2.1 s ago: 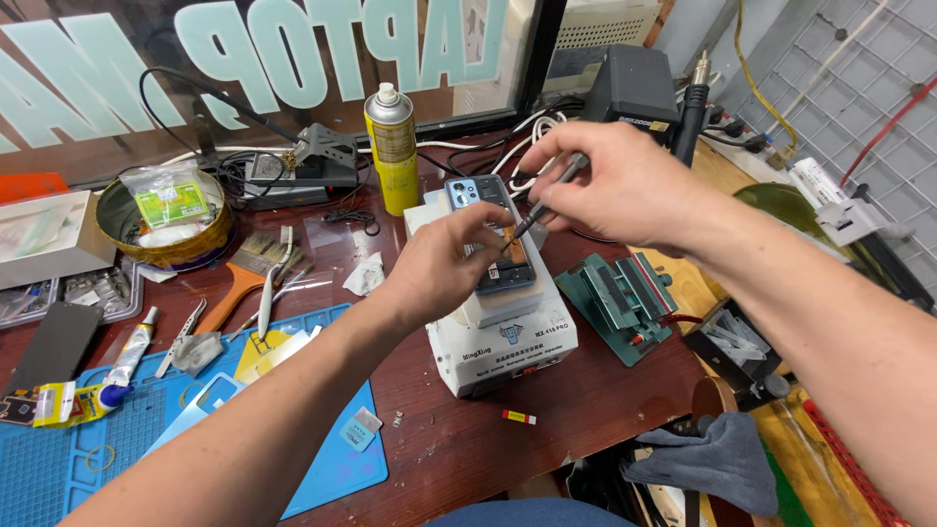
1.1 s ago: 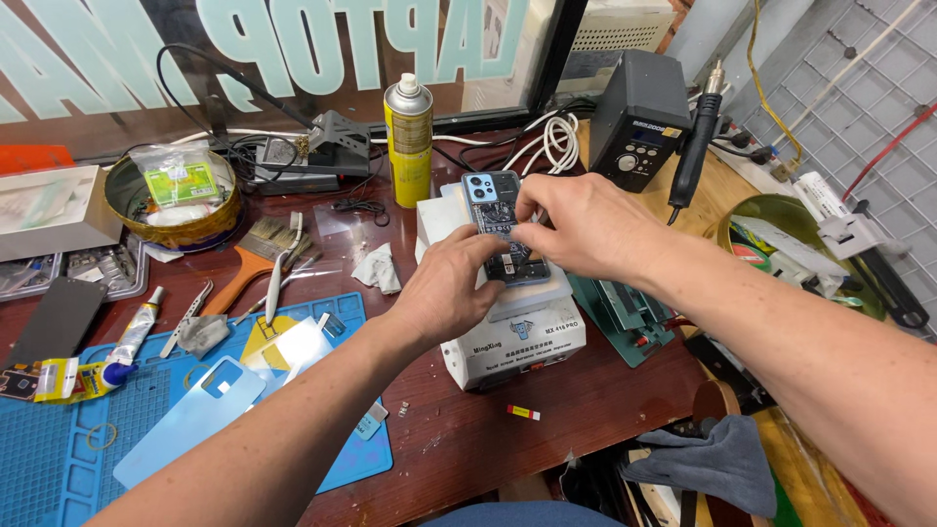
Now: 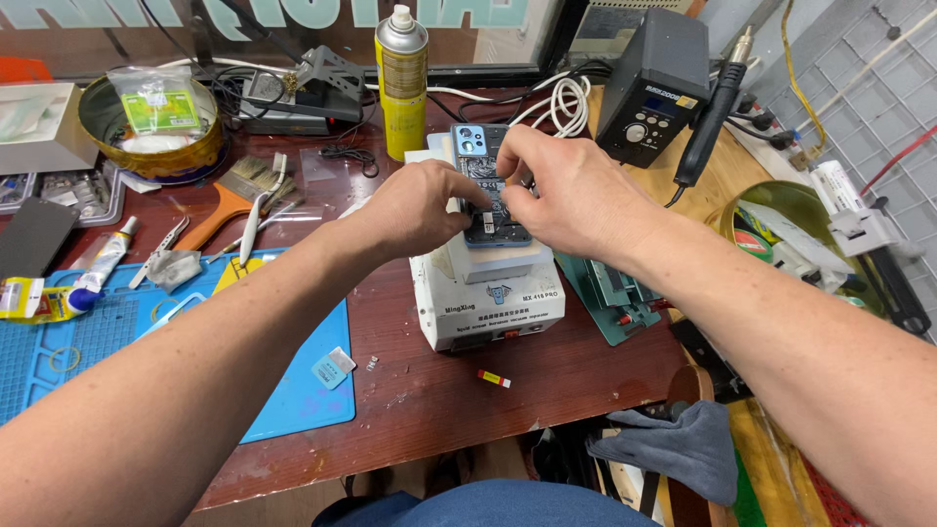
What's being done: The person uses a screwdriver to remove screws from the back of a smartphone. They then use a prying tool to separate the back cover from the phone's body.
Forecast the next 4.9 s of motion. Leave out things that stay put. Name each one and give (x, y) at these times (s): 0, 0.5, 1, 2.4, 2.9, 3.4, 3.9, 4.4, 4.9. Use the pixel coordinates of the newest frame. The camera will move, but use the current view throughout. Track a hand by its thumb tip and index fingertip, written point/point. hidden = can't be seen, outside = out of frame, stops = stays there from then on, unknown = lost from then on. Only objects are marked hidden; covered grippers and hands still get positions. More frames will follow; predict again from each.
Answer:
silver precision screwdriver: (529, 181) (533, 182) (618, 238) (595, 187) (561, 183) (560, 188) (556, 191) (548, 192) (567, 193)
left hand: (462, 224)/(487, 204) (466, 224)/(485, 215) (493, 258)/(500, 216) (512, 222)/(505, 207) (488, 210)/(481, 209) (487, 213)/(478, 218) (486, 220)/(479, 220) (486, 230)/(482, 228) (471, 232)/(485, 215)
right hand: (510, 189)/(510, 167) (524, 194)/(510, 173) (622, 228)/(620, 215) (605, 162)/(599, 157) (568, 160)/(564, 150) (565, 166)/(563, 156) (561, 169)/(559, 159) (552, 190)/(541, 156) (571, 188)/(562, 159)

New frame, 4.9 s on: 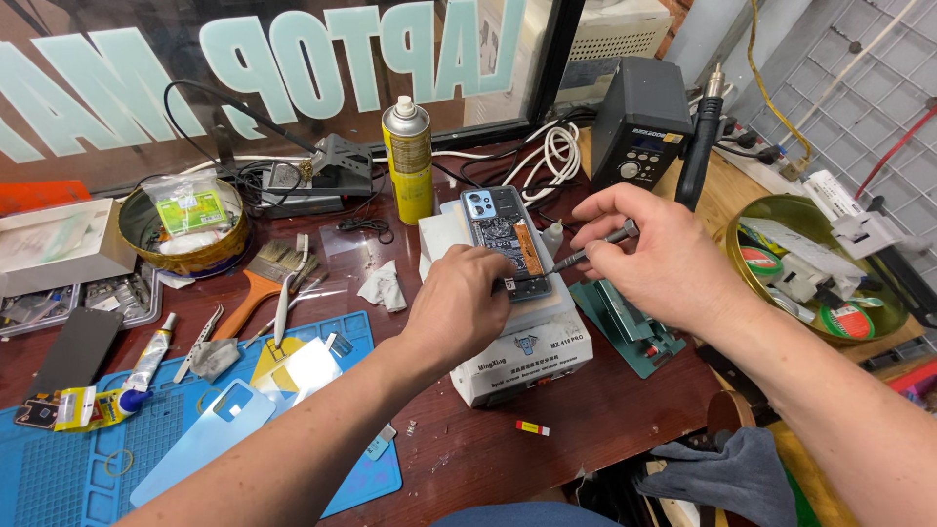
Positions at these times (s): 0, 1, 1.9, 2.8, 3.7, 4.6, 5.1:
silver precision screwdriver: (589, 250) (590, 261) (571, 260) (567, 259) (574, 245) (389, 371) (389, 371)
phone back cover, light blue outside and black inside: (202, 442) (202, 442) (202, 442) (202, 442) (202, 442) (232, 451) (278, 397)
left hand: (499, 295)/(510, 275) (501, 304)/(509, 288) (501, 303)/(512, 289) (497, 304)/(509, 290) (456, 329)/(466, 300) (237, 429)/(223, 419) (276, 351)/(306, 337)
right hand: (592, 246)/(578, 219) (594, 262)/(582, 230) (564, 253)/(564, 240) (563, 260)/(563, 240) (567, 220)/(582, 218) (408, 375)/(422, 342) (352, 300)/(349, 298)

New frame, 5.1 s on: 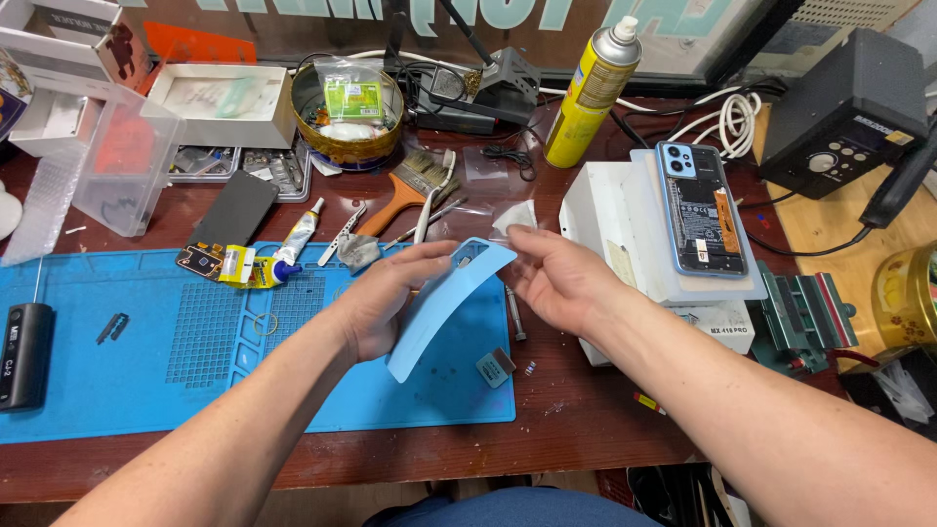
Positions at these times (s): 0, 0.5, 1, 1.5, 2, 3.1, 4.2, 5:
phone back cover, light blue outside and black inside: (445, 305) (433, 285) (429, 243) (534, 185) (708, 172) (905, 226) outside (918, 185)
left hand: (445, 259)/(462, 253) (425, 219)/(485, 249) (398, 175)/(484, 186) (505, 111)/(599, 141) (633, 120)/(640, 127) (721, 143)/(697, 163) (728, 169)/(706, 195) (767, 169)/(745, 189)
right hand: (515, 228)/(508, 225) (538, 219)/(536, 204) (534, 145)/(511, 158) (595, 103)/(591, 112) (727, 82)/(704, 80) (774, 138)/(747, 125) (789, 143)/(757, 141) (872, 82)/(859, 78)

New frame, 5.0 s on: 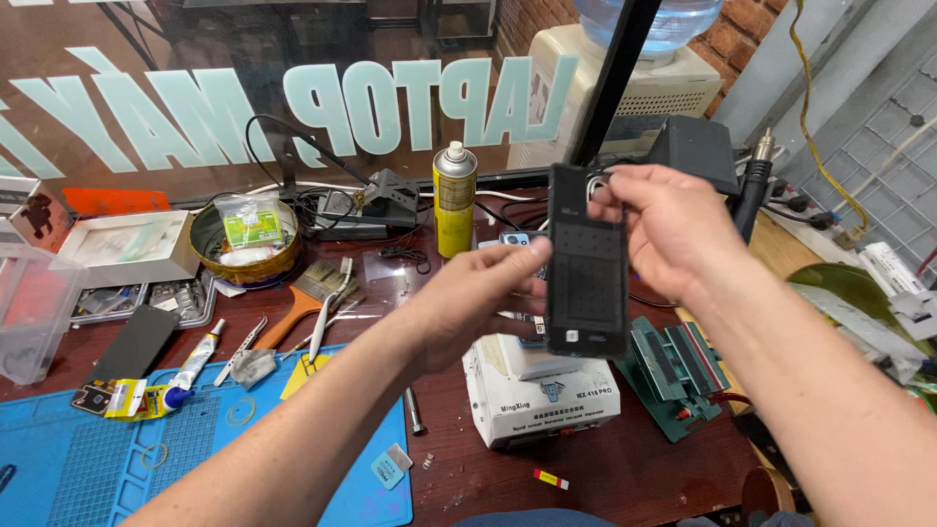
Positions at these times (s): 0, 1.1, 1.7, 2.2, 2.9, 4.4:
phone back cover, light blue outside and black inside: (587, 262) (448, 327) (410, 412) (409, 343) (348, 390) (333, 375)
black electric glue remover tool with metal rod: outside outside outside outside outside (650, 337)
left hand: (538, 255)/(546, 269) (443, 330)/(456, 329) (407, 409)/(412, 403) (395, 361)/(393, 355) outside (475, 246)/(481, 263)
right hand: (617, 175)/(608, 172) (585, 296)/(588, 288) (587, 294)/(595, 269) (439, 343)/(438, 317) (340, 386)/(359, 370) (570, 315)/(553, 324)

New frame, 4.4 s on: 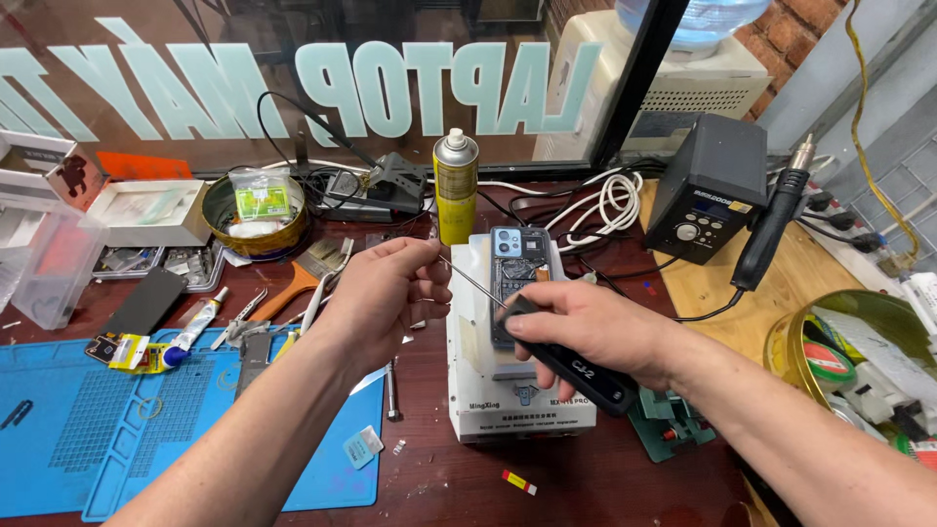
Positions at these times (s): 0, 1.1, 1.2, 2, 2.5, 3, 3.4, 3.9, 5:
black electric glue remover tool with metal rod: (571, 362) (654, 227) (664, 227) (662, 225) (660, 220) (669, 221) (726, 234) (769, 325) (614, 439)
left hand: (433, 243)/(438, 261) (566, 302)/(539, 241) (568, 303)/(538, 243) (575, 303)/(532, 243) (575, 301)/(532, 245) (574, 305)/(530, 246) (550, 273)/(545, 273) (426, 291)/(416, 296) (506, 349)/(483, 308)
right hand: (515, 325)/(504, 331) (594, 256)/(574, 238) (595, 255)/(573, 237) (589, 250)/(567, 237) (586, 249)/(562, 235) (595, 250)/(571, 237) (638, 277)/(593, 267) (680, 332)/(623, 320) (567, 400)/(543, 356)

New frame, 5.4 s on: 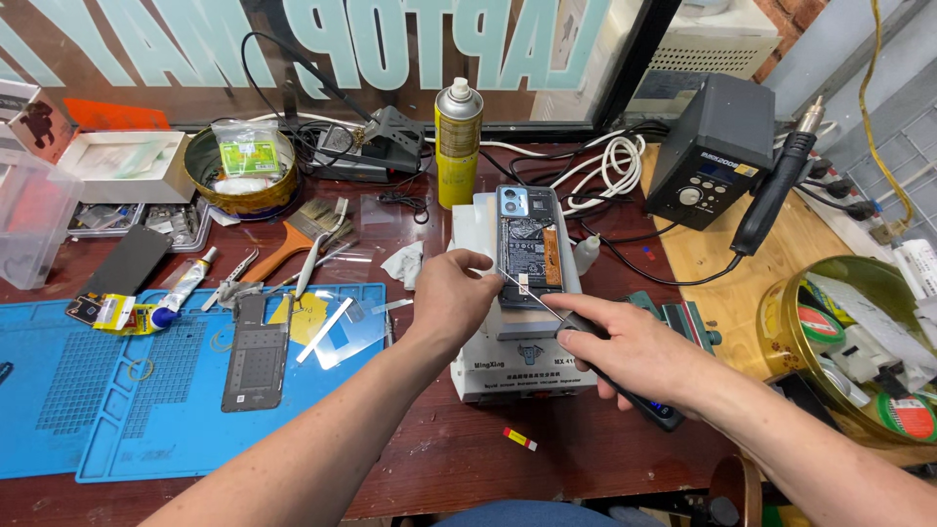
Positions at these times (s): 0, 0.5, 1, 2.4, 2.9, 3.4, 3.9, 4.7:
black electric glue remover tool with metal rod: (621, 370) (611, 355) (609, 339) (592, 299) (591, 304) (597, 278) (606, 303) (612, 293)
left hand: (496, 280)/(485, 266) (498, 271)/(490, 270) (499, 272)/(491, 270) (520, 279)/(489, 255) (474, 261)/(488, 246) (514, 315)/(489, 244) (519, 311)/(489, 245) (534, 290)/(492, 222)
right hand: (555, 338)/(542, 302) (548, 324)/(534, 290) (544, 306)/(532, 275) (558, 284)/(560, 231) (556, 286)/(561, 239) (559, 261)/(567, 228) (558, 291)/(564, 247) (581, 254)/(577, 227)

